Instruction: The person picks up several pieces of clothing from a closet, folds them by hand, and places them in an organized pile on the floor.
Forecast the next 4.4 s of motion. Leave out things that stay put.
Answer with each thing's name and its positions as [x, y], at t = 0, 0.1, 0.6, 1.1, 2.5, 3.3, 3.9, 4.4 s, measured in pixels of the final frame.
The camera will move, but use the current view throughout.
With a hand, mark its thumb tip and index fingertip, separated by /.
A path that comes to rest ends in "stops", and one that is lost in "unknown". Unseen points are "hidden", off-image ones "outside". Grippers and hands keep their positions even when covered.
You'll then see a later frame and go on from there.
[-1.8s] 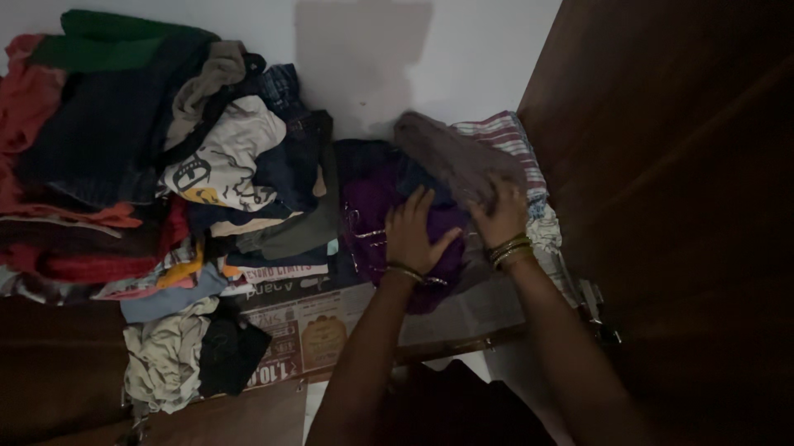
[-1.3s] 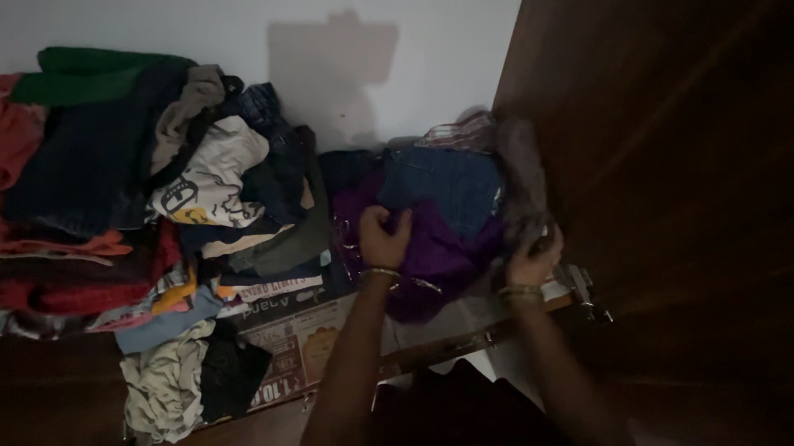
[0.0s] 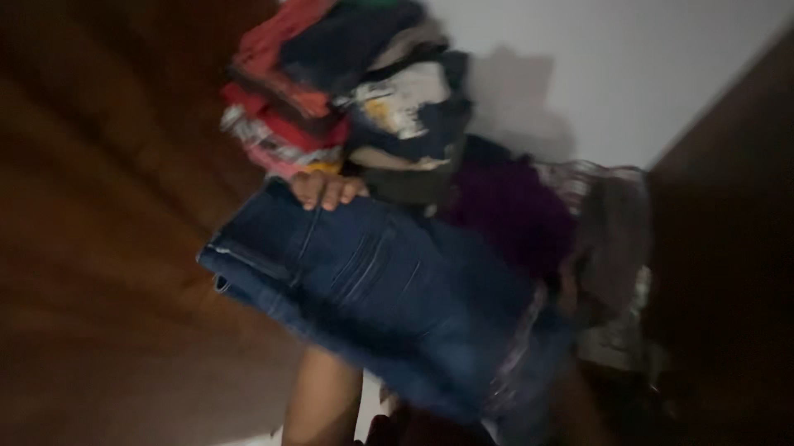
blue denim shorts: [397, 304] [334, 349] outside outside outside outside outside outside
dark purple embellished garment: [511, 217] [512, 241] [523, 263] [523, 263] hidden hidden hidden hidden
left hand: [300, 219]/[321, 200] [280, 255]/[297, 241] [305, 363]/[288, 321] outside outside outside outside outside
right hand: [523, 279]/[552, 262] [520, 288]/[543, 274] [325, 421]/[322, 375] [330, 400]/[322, 391] outside outside outside outside

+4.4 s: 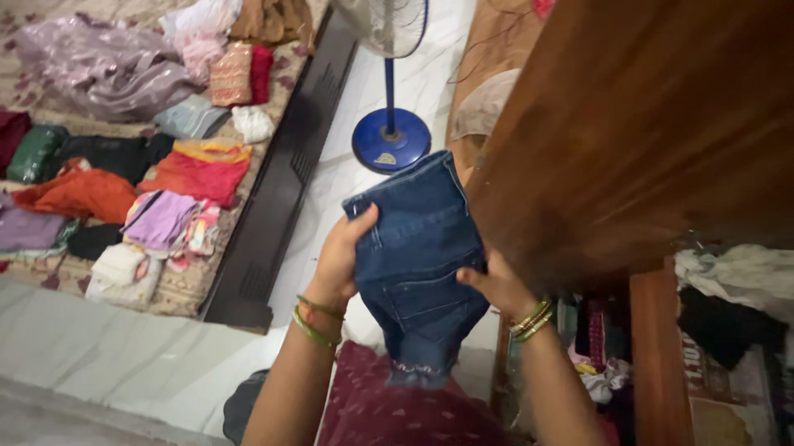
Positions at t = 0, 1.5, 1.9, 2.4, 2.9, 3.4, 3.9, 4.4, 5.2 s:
blue denim shorts: [419, 263] [207, 162] [237, 121] [269, 72] [277, 63] [224, 36] [210, 9] [229, 2] outside
left hand: [371, 209]/[391, 207] [212, 204]/[194, 173] [228, 144]/[219, 129] [254, 98]/[232, 86] [273, 97]/[273, 94] [228, 71]/[226, 70] [211, 51]/[207, 49] [227, 43]/[225, 38] [262, 55]/[251, 43]
right hand: [457, 270]/[464, 222] [270, 177]/[271, 139] [284, 98]/[291, 81] [315, 77]/[306, 70] [318, 58]/[311, 64] [262, 59]/[258, 69] [246, 36]/[246, 43] [259, 25]/[260, 26] [290, 52]/[296, 46]

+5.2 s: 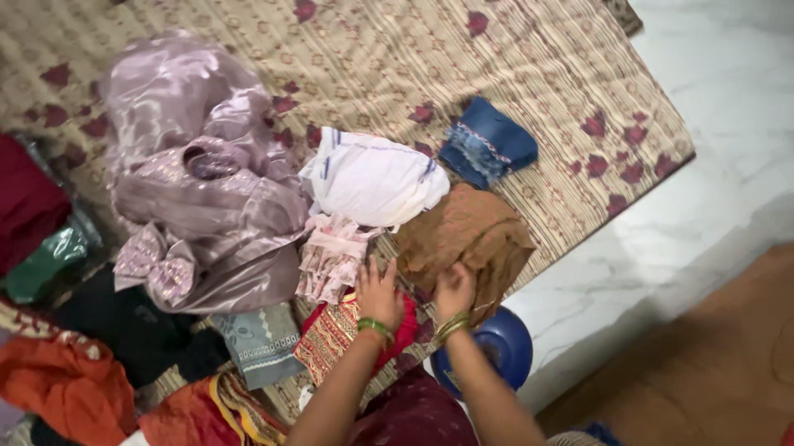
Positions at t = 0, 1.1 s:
left hand: [398, 292]/[393, 259] [300, 419]/[275, 398]
right hand: [442, 276]/[454, 266] [323, 402]/[305, 376]

